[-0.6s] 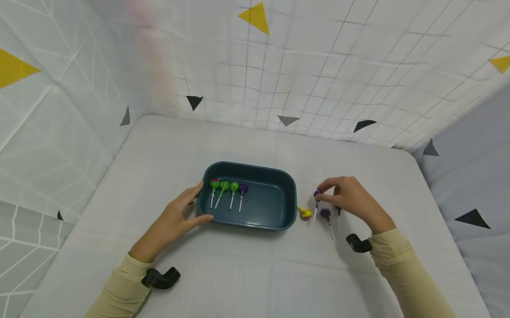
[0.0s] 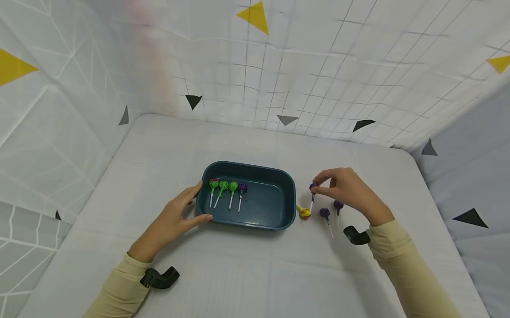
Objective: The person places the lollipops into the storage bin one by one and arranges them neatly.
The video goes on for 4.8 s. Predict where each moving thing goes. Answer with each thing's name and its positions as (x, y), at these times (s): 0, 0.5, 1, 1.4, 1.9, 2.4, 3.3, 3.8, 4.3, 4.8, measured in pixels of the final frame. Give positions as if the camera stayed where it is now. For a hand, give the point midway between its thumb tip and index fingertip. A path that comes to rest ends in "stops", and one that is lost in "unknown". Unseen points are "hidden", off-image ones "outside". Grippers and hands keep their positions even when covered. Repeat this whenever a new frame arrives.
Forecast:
purple lollipop: (312, 193) (307, 189) (297, 188) (290, 189) (283, 190) (277, 191) (263, 193) (258, 194) (254, 196) (252, 196)
right hand: (318, 189) (312, 185) (302, 183) (294, 183) (287, 185) (280, 185) (268, 187) (263, 188) (258, 188) (255, 189)

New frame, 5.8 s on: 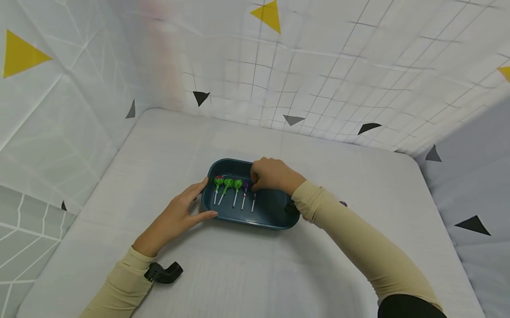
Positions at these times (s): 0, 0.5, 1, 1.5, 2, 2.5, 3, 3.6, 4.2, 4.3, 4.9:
right hand: (259, 189) (259, 189) (259, 189) (259, 188) (259, 188) (261, 187) (271, 183) (291, 183) (315, 189) (319, 191) (331, 207)

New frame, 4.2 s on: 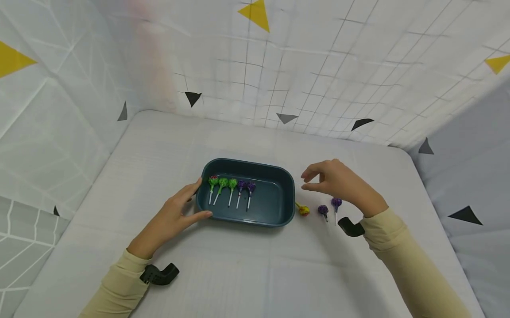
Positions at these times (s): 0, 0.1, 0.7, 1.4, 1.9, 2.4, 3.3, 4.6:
purple lollipop: (324, 215) (324, 215) (324, 215) (323, 215) (323, 215) (324, 215) (320, 212) (305, 195)
right hand: (309, 186) (312, 189) (325, 203) (329, 212) (330, 211) (327, 212) (324, 208) (310, 191)

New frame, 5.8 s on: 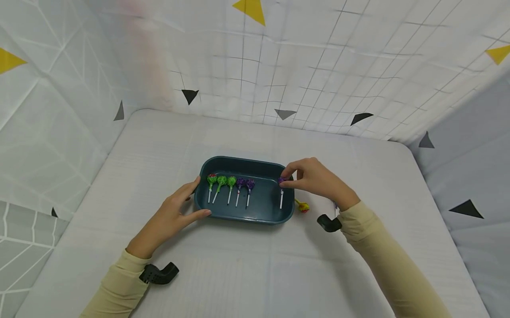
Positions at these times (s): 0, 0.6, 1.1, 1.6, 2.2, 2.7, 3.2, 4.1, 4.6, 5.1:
purple lollipop: (282, 188) (271, 188) (264, 190) (262, 191) stops
right hand: (286, 185) (274, 183) (269, 186) (266, 184) (264, 184) (263, 186) (262, 185) (269, 185) (281, 182) (305, 182)

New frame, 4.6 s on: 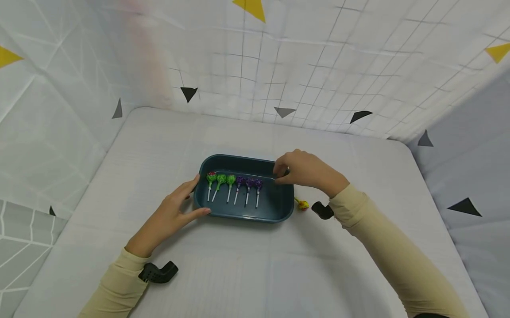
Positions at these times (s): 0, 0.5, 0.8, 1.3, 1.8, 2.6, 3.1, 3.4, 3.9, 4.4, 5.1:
purple lollipop: hidden (336, 201) (336, 201) (336, 201) (335, 201) (334, 200) (331, 199) (328, 198) (322, 192) (314, 190) (301, 186)
right hand: (281, 180) (304, 180) (319, 184) (337, 190) (341, 195) (341, 196) (337, 195) (334, 193) (329, 190) (321, 186) (308, 183)

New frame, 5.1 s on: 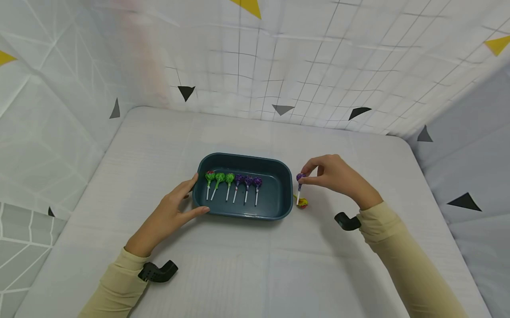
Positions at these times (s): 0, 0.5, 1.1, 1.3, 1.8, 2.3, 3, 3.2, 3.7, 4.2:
purple lollipop: (300, 184) (289, 184) (278, 185) (275, 185) (271, 188) (267, 189) stops
right hand: (306, 181) (295, 180) (282, 180) (280, 182) (275, 182) (273, 181) stops

